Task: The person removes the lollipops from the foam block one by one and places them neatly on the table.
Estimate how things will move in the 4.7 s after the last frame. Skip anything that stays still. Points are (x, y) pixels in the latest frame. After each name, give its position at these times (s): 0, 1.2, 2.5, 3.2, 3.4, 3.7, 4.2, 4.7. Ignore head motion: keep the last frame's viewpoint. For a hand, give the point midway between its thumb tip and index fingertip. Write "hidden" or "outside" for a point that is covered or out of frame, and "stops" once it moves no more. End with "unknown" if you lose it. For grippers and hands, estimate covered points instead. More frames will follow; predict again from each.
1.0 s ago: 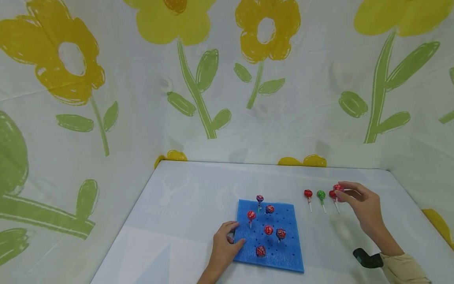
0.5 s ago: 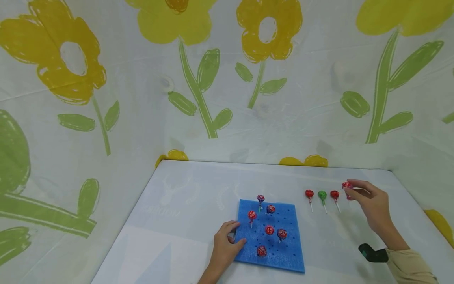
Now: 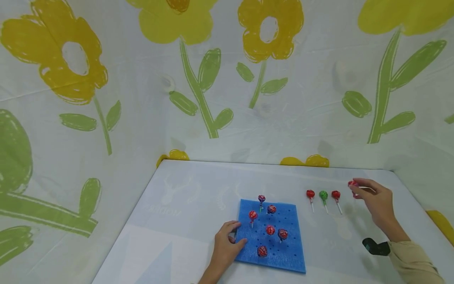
pink wrapped lollipop: (352, 185) (351, 191) (350, 194) stops
right hand: (353, 183) (351, 189) (351, 192) (353, 188) (351, 187) (347, 185) (338, 189) (324, 198)

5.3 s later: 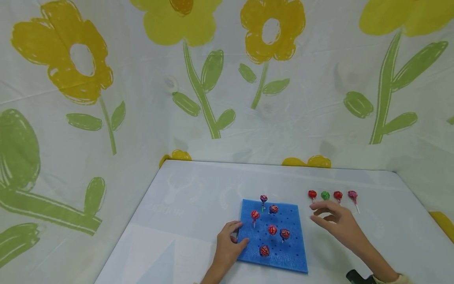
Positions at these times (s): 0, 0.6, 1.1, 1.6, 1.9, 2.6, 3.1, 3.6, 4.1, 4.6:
purple wrapped lollipop: (284, 234) (284, 234) (284, 234) (285, 233) (287, 230) (304, 219) (316, 215) (331, 210) (346, 204) (355, 197)
right hand: (310, 212) (291, 229) (279, 236) (281, 235) (283, 230) (301, 219) (315, 216) (330, 211) (345, 205) (356, 199)

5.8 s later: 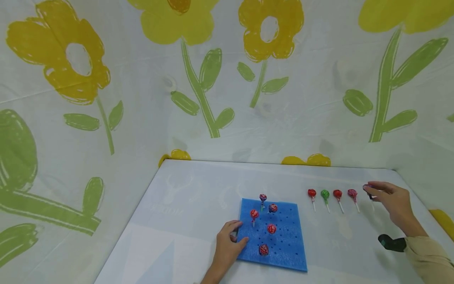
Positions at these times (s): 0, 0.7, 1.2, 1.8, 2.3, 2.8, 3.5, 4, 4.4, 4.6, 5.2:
right hand: (368, 185) (368, 189) (369, 193) (372, 194) (374, 193) (379, 190) (370, 187) (353, 189) (337, 195) (328, 198) (310, 202)

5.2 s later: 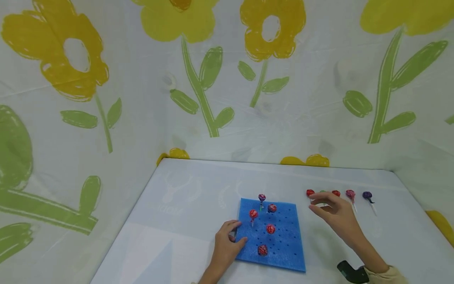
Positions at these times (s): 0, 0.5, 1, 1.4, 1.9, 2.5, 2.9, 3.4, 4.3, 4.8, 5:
purple wrapped lollipop: (272, 208) (272, 208) (272, 208) (272, 208) (273, 204) (290, 200) (301, 199) (310, 202) (319, 211) (318, 216) (318, 217)
right hand: (310, 202) (292, 205) (277, 207) (269, 208) (269, 205) (288, 200) (299, 199) (308, 201) (318, 210) (316, 213) (316, 215)

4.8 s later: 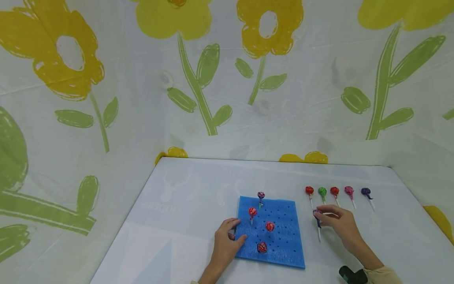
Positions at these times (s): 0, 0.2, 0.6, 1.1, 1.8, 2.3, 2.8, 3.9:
right hand: (315, 210) (315, 212) (313, 215) (312, 218) (315, 218) (317, 209) (308, 208) (278, 223)

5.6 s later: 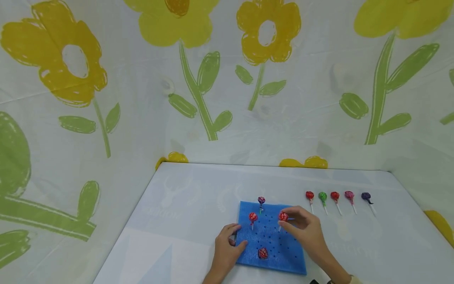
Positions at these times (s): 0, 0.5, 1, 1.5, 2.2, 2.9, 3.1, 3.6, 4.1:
red and pink wrapped lollipop: (283, 217) (297, 214) (310, 213) (319, 213) (329, 213) (332, 218) (333, 221) stops
right hand: (280, 217) (294, 215) (308, 212) (318, 212) (327, 211) (330, 217) (331, 220) stops

